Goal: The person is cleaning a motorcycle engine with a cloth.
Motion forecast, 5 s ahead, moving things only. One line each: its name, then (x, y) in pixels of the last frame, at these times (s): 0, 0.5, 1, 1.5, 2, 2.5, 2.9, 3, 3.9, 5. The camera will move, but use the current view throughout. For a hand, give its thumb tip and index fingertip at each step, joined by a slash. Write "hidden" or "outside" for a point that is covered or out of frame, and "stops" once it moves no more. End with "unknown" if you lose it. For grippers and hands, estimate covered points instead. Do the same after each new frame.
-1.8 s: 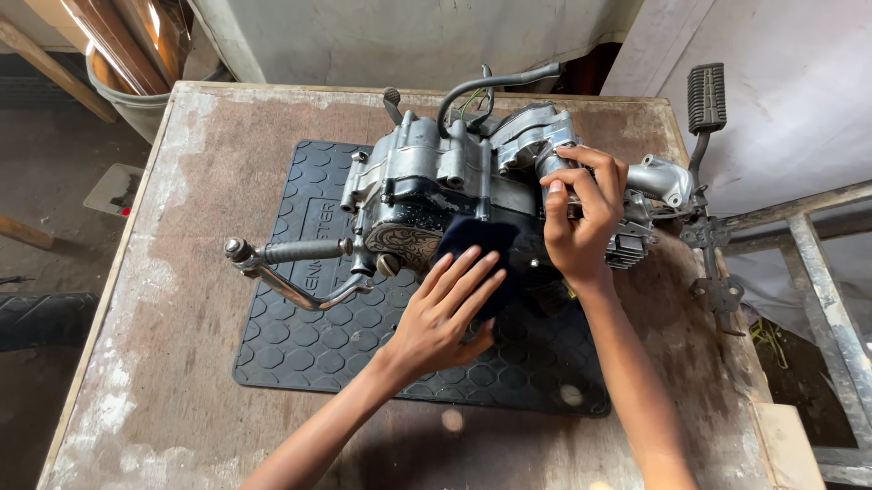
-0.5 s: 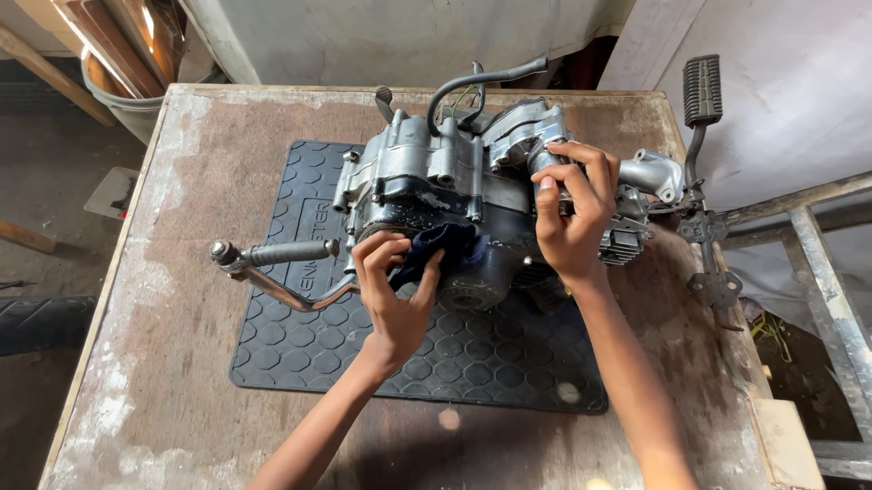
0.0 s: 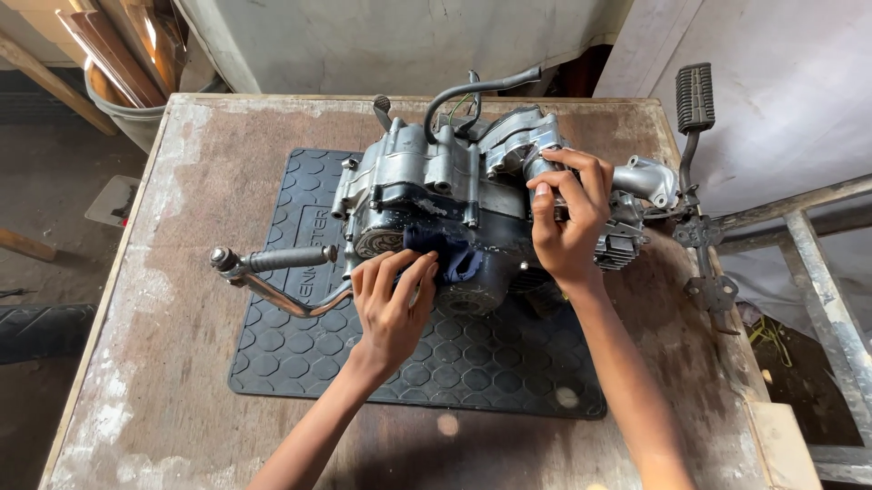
dark blue cloth: (444, 255) (455, 265) (446, 273) (464, 271) (438, 290) (469, 264) (452, 290) (440, 294) (445, 303) (444, 303)
left hand: (431, 260)/(437, 253) (465, 308)/(491, 268) (474, 324)/(490, 281) (491, 325)/(518, 279) (453, 330)/(454, 282) (501, 333)/(521, 281) (464, 334)/(459, 280) (450, 340)/(434, 282) (457, 341)/(427, 284) (440, 343)/(446, 283)

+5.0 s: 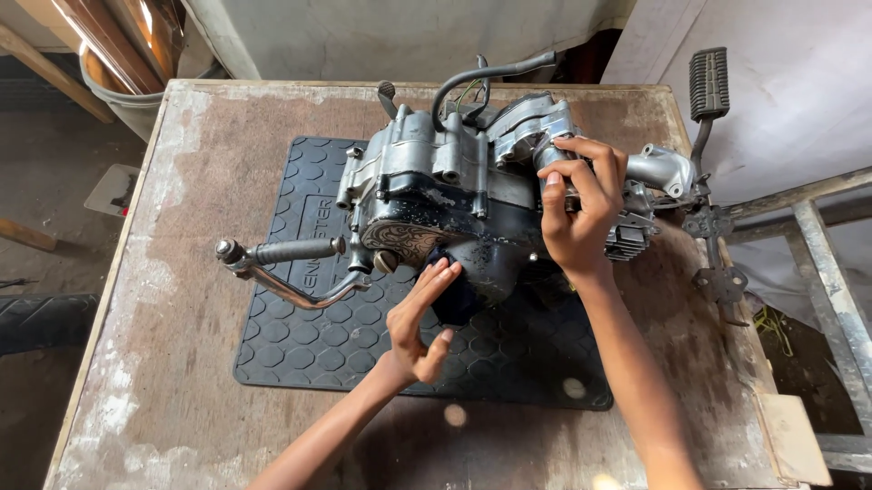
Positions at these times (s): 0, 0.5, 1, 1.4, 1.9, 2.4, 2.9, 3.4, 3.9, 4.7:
dark blue cloth: (454, 291) (484, 262) (465, 275) (496, 267) (461, 278) (483, 267) (474, 266) (490, 256) stops
left hand: (450, 331)/(455, 271) (524, 296)/(542, 255) (446, 299)/(474, 266) (477, 266)/(523, 250) (431, 262)/(453, 240) (506, 271)/(513, 253) (474, 311)/(478, 257) (488, 296)/(501, 254) stops

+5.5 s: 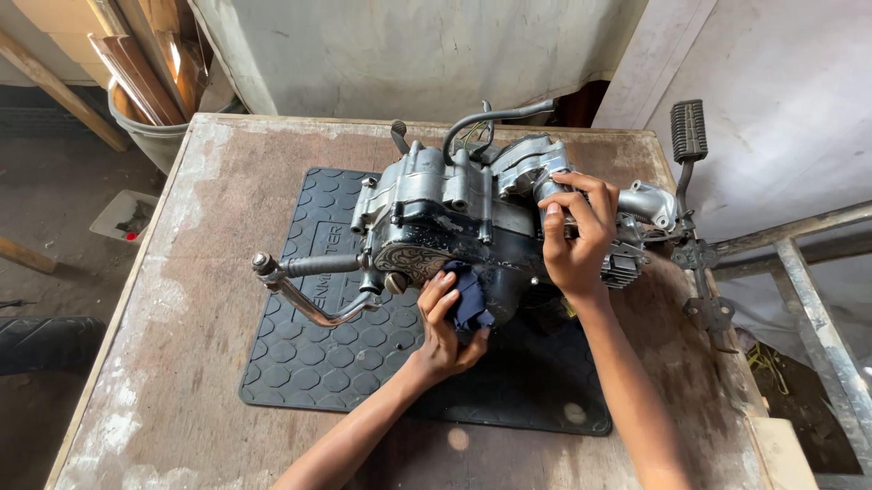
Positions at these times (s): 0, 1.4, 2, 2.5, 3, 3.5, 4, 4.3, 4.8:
dark blue cloth: (467, 298) (490, 298) (503, 293) (471, 274) (497, 287) (482, 291) (480, 284) (504, 301) (465, 285)
left hand: (488, 327)/(457, 287) (514, 324)/(523, 295) (532, 338)/(537, 306) (478, 289)/(476, 286) (528, 342)/(534, 323) (528, 344)/(515, 291) (514, 331)/(481, 265) (534, 364)/(536, 300) (499, 321)/(496, 270)

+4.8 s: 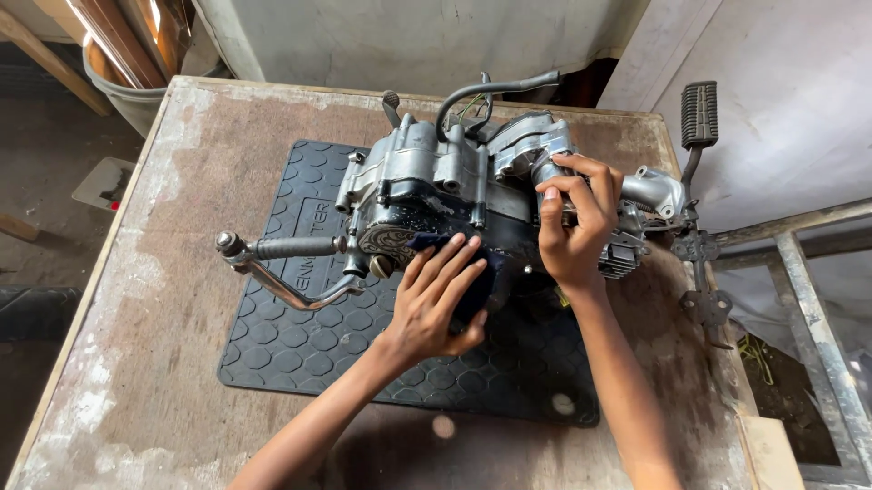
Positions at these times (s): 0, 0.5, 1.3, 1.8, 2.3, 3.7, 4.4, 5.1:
dark blue cloth: (455, 269) (488, 292) (496, 298) (507, 290) (483, 280) (494, 288) (495, 289) (504, 295)
left hand: (489, 309)/(488, 255) (506, 342)/(523, 317) (501, 314)/(508, 275) (515, 330)/(527, 287) (459, 305)/(470, 262) (510, 312)/(519, 283) (519, 320)/(531, 289) (521, 336)/(533, 305)

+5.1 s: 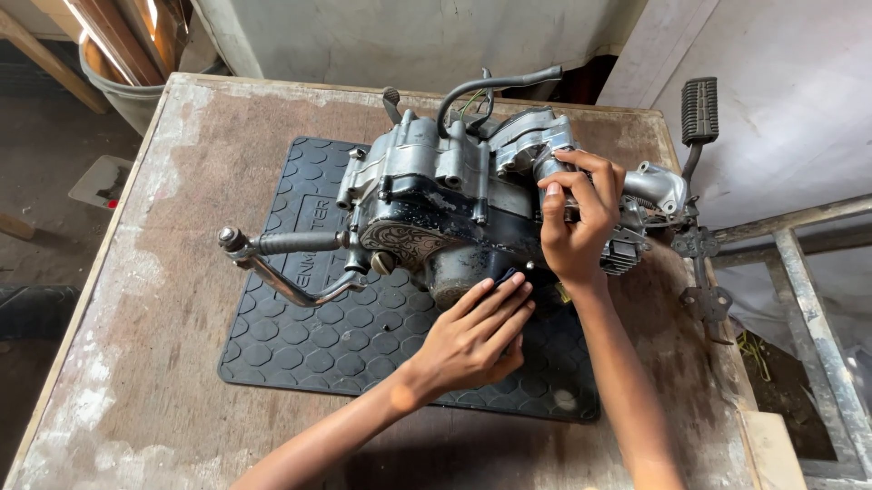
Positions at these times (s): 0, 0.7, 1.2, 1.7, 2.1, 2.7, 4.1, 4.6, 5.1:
dark blue cloth: (507, 291) (496, 283) (504, 281) (509, 289) (497, 272) (501, 278) (502, 290) (504, 284) (498, 272)
left hand: (524, 332)/(536, 301) (515, 317)/(526, 283) (506, 307)/(512, 264) (524, 343)/(533, 305) (501, 307)/(504, 254) (498, 306)/(501, 256) (522, 328)/(526, 280) (530, 331)/(535, 287) (500, 294)/(503, 249)

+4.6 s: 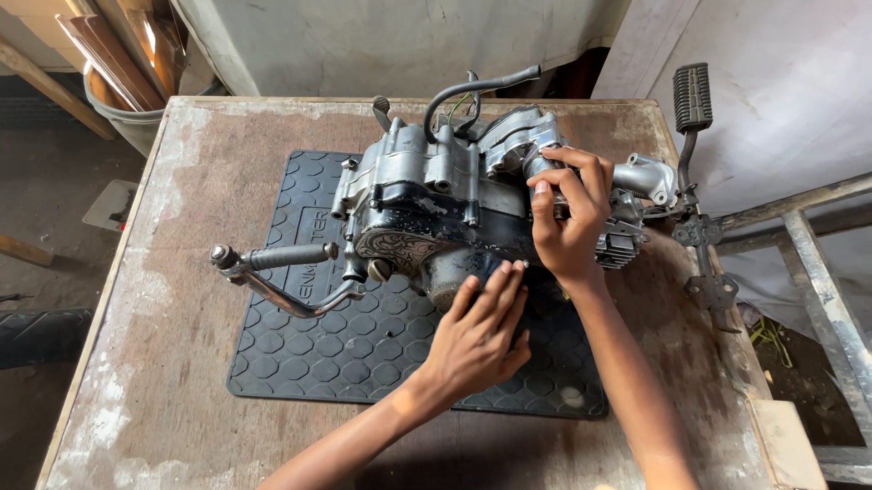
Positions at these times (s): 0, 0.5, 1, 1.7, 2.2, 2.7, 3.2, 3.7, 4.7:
dark blue cloth: (499, 283) (491, 271) (493, 284) (498, 288) (483, 269) (493, 272) (501, 289) (488, 271) (490, 284)
left hand: (527, 329)/(530, 284) (495, 293)/(494, 248) (517, 320)/(523, 282) (520, 327)/(520, 283) (505, 310)/(502, 256) (502, 308)/(502, 257) (530, 348)/(527, 302) (506, 309)/(505, 257) (527, 331)/(523, 286)

